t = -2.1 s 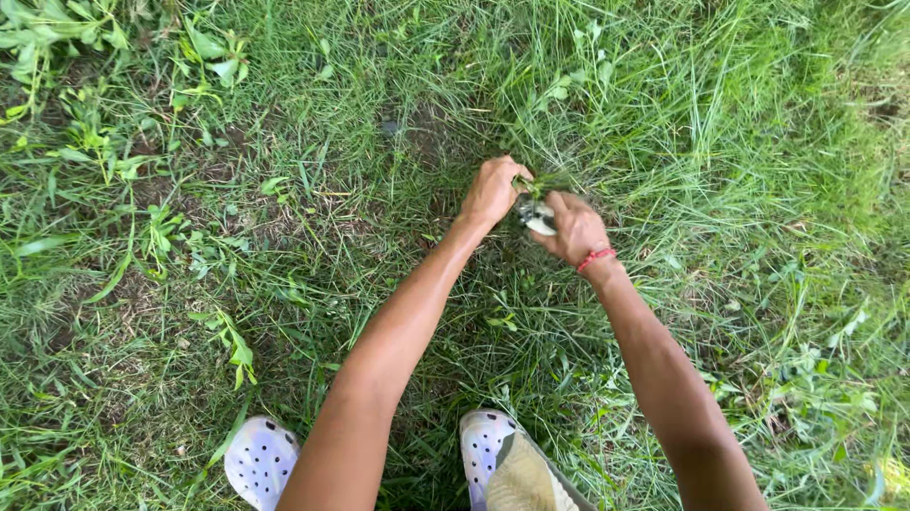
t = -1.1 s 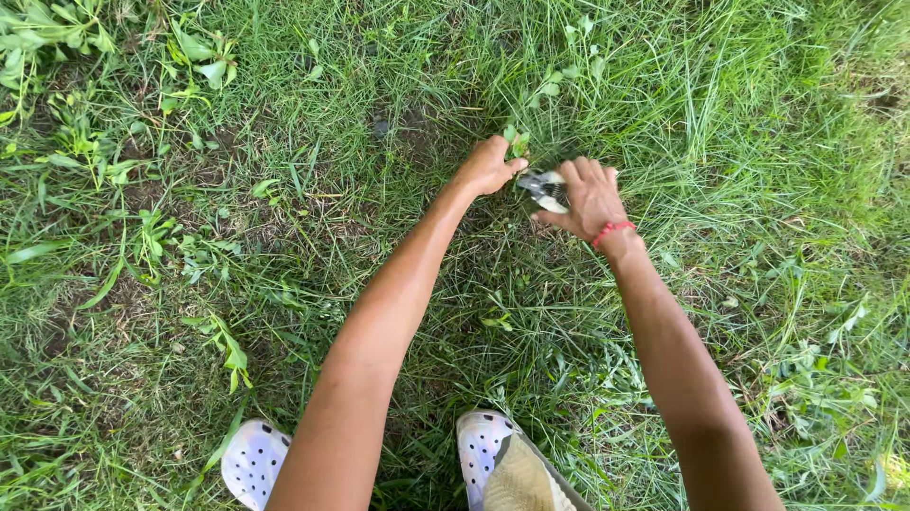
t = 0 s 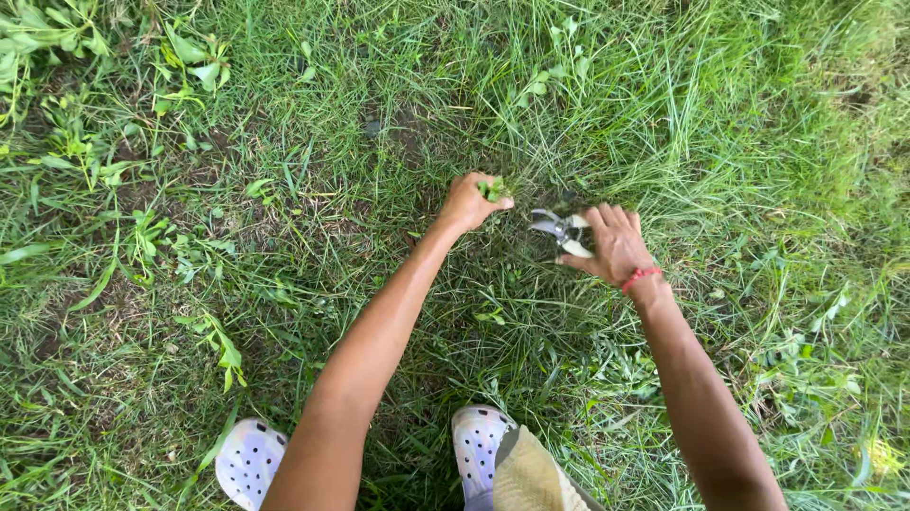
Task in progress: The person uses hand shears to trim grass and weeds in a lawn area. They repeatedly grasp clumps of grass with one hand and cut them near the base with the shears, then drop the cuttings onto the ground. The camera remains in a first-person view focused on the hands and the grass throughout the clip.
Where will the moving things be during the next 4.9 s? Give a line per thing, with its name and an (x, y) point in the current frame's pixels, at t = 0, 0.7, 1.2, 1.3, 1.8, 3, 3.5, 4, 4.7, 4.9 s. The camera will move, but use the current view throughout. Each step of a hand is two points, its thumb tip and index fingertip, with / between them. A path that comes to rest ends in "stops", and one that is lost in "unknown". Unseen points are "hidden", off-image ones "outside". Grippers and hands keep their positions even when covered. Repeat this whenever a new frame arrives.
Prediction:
white-handled pruning shears: (560, 230) (553, 208) (532, 195) (519, 197) (595, 191) (505, 205) (465, 220) (464, 189) (499, 257) (511, 249)
clump of grass with leafy weed: (493, 189) (511, 162) (503, 149) (505, 139) (504, 161) hidden hidden hidden hidden hidden
left hand: (513, 206)/(505, 196) (521, 185)/(511, 163) (515, 162)/(506, 156) (512, 155)/(503, 154) (514, 209)/(519, 184) (447, 199)/(438, 171) (440, 182)/(441, 179) (442, 169)/(440, 159) (485, 243)/(483, 240) (472, 224)/(471, 211)
right hand: (555, 264)/(577, 218) (553, 242)/(578, 209) (528, 224)/(553, 189) (520, 221)/(541, 190) (578, 221)/(614, 185) (502, 240)/(521, 190) (475, 244)/(490, 205) (478, 220)/(487, 177) (504, 281)/(513, 242) (518, 279)/(527, 236)

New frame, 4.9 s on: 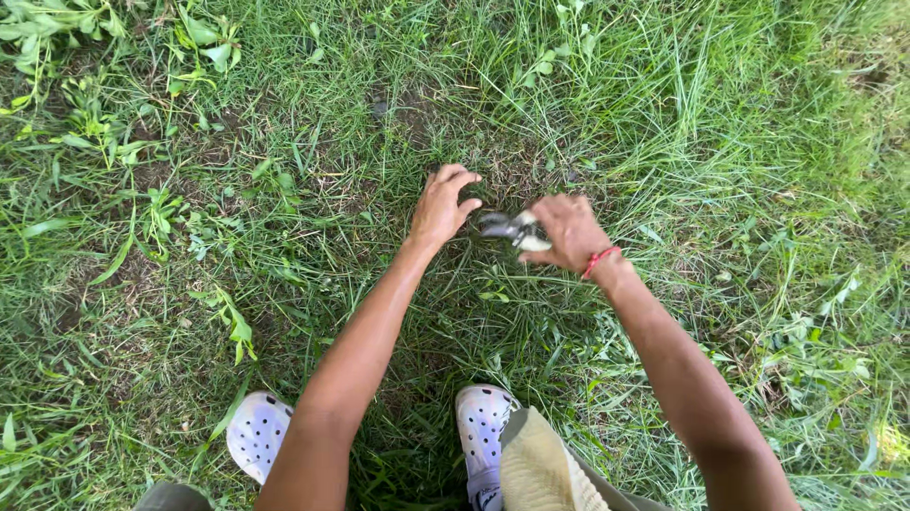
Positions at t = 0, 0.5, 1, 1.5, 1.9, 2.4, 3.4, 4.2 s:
white-handled pruning shears: (518, 230) (557, 231) (564, 218) (668, 199) (627, 242) (546, 251) (600, 199) (582, 200)
handful of grass blades: hidden hidden (549, 172) (639, 332) hidden hidden hidden hidden
left hand: (479, 205)/(478, 193) (479, 192)/(481, 167) (546, 192)/(546, 191) (667, 397)/(672, 374) (550, 285)/(550, 274) (481, 262)/(482, 260) (592, 154)/(592, 154) (582, 150)/(578, 152)
right hand: (524, 260)/(534, 217) (558, 264)/(571, 222) (566, 238)/(584, 208) (645, 233)/(684, 200) (618, 278)/(640, 230) (546, 277)/(566, 246) (584, 222)/(619, 206) (572, 224)/(610, 201)

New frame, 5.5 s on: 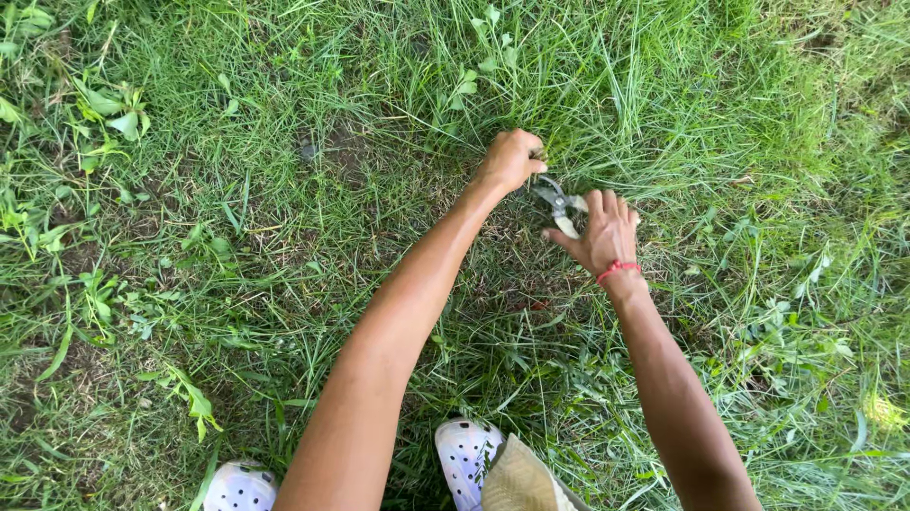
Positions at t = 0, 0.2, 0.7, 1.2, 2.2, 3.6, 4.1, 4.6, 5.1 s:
white-handled pruning shears: (559, 204) (534, 198) (612, 202) (536, 196) (511, 192) (437, 178) (438, 162) (559, 121) (504, 144)
tuft of long grass: (546, 148) (547, 144) (547, 281) hidden hidden hidden hidden hidden hidden
grass tuft with broad-leaved sprig: hidden hidden hidden (464, 87) (464, 87) (454, 101) (453, 97) (493, 141) (494, 199)
left hand: (545, 166)/(541, 153) (542, 162)/(539, 150) (538, 307)/(550, 302) (474, 189)/(463, 167) (420, 130)/(417, 121) (444, 133)/(432, 127) (439, 131)/(430, 129) (531, 181)/(524, 164) (427, 180)/(432, 169)
right hand: (545, 234)/(583, 202) (517, 219)/(548, 191) (598, 234)/(638, 188) (532, 223)/(558, 193) (506, 225)/(533, 180) (430, 201)/(450, 163) (434, 189)/(449, 147) (528, 160)/(568, 119) (500, 177)/(526, 122)

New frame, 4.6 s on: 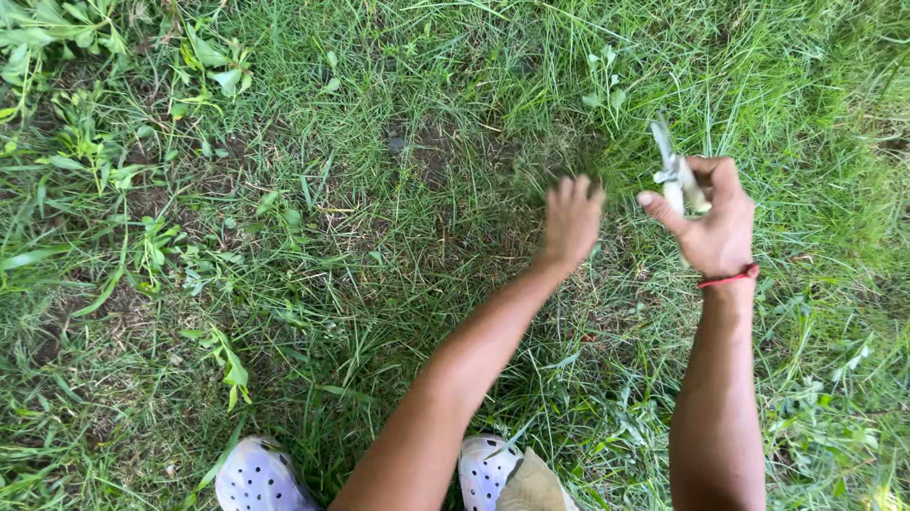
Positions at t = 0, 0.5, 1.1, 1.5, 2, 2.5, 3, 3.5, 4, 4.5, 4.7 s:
white-handled pruning shears: (673, 173) (595, 180) (581, 172) (566, 177) (583, 169) (618, 204) (507, 188) (415, 196) (392, 123) (329, 84) (295, 40)
grass tuft with broad-leaved sprig: (569, 173) (568, 230) (568, 230) (568, 230) (568, 230) hidden hidden hidden hidden hidden hidden
small tuft of grass: hidden hidden (560, 134) (559, 136) (550, 134) (543, 185) hidden hidden hidden hidden hidden
left hand: (602, 219)/(597, 202) (510, 200)/(517, 190) (560, 141)/(563, 136) (557, 145)/(560, 139) (545, 141)/(548, 137) (553, 239)/(562, 212) (434, 261)/(433, 256) (422, 180)/(437, 192) (337, 110)/(334, 88) (286, 30)/(285, 8) (279, 2)/outside
right hand: (633, 203)/(678, 172) (584, 211)/(622, 165) (574, 203)/(607, 169) (559, 208)/(590, 171) (568, 201)/(605, 165) (602, 237)/(626, 204) (495, 218)/(524, 178) (418, 247)/(440, 173) (391, 164)/(428, 115) (333, 128)/(359, 80) (303, 88)/(323, 34)

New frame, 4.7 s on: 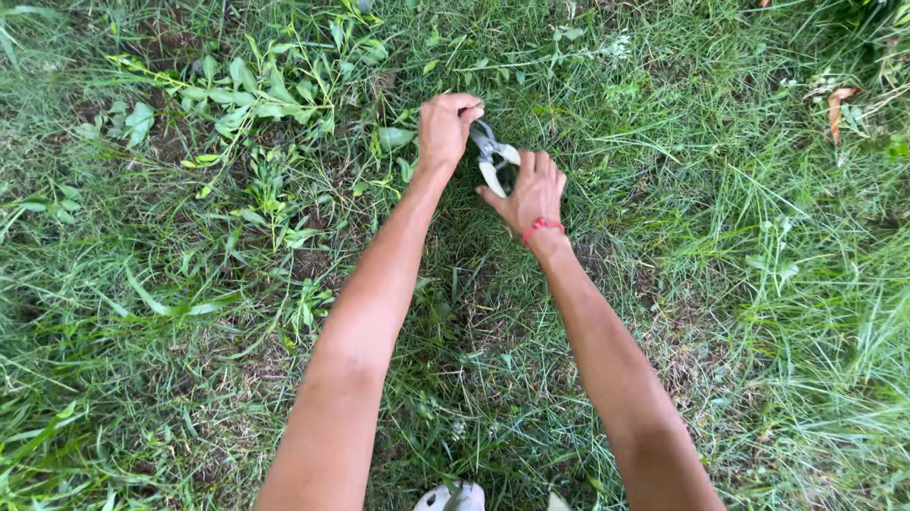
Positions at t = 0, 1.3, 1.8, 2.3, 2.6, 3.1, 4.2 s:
white-handled pruning shears: (489, 150) (552, 159) (528, 235) (598, 247) (612, 290) (579, 302) (623, 248)
left hand: (479, 110)/(479, 100) (539, 109)/(541, 106) (499, 164)/(494, 150) (606, 227)/(606, 223) (591, 225)/(593, 223) (585, 254)/(588, 253) (631, 228)/(636, 217)
right hand: (482, 191)/(517, 151) (536, 198)/(584, 168) (518, 274)/(564, 237) (582, 278)/(627, 256) (594, 328)/(639, 300) (570, 337)/(608, 310) (610, 276)/(649, 259)

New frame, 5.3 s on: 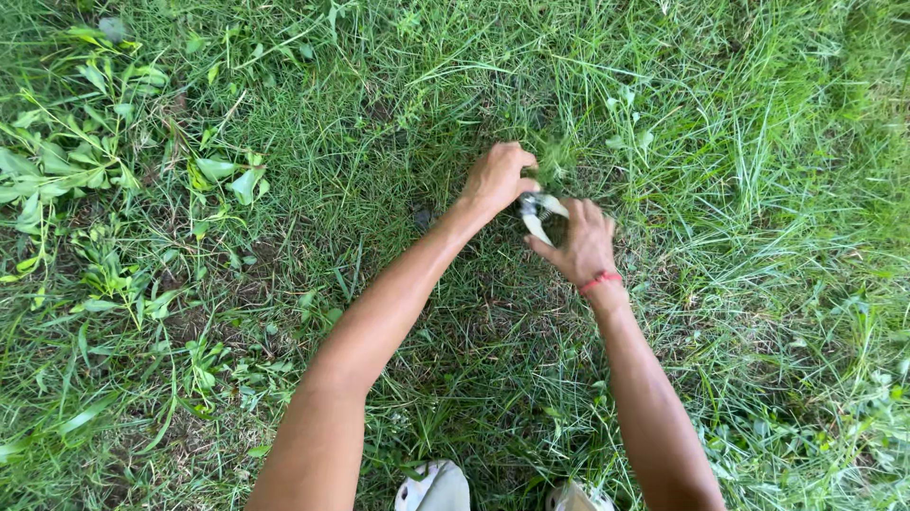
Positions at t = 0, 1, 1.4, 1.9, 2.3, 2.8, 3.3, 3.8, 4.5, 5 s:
white-handled pruning shears: (533, 207) (548, 189) (552, 194) (553, 177) (541, 182) (520, 176) (541, 202) (538, 190) (618, 258) (618, 223)
bunch of thin grass: (549, 159) (529, 143) (520, 137) (513, 124) (496, 93) (507, 83) (543, 103) (561, 120) (590, 137) hidden
left hand: (532, 186)/(529, 171) (532, 165)/(527, 151) (532, 155)/(524, 135) (520, 148)/(516, 138) (509, 118)/(503, 106) (501, 109)/(501, 111) (541, 145)/(541, 122) (553, 137)/(548, 127) (578, 174)/(580, 169) (627, 194)/(634, 182)
right hand: (532, 241)/(564, 202) (548, 225)/(582, 189) (541, 218)/(580, 190) (541, 200)/(579, 175) (535, 202)/(570, 178) (516, 200)/(551, 173) (535, 220)/(573, 196) (526, 210)/(563, 187) (593, 277)/(642, 258) (603, 240)/(638, 227)

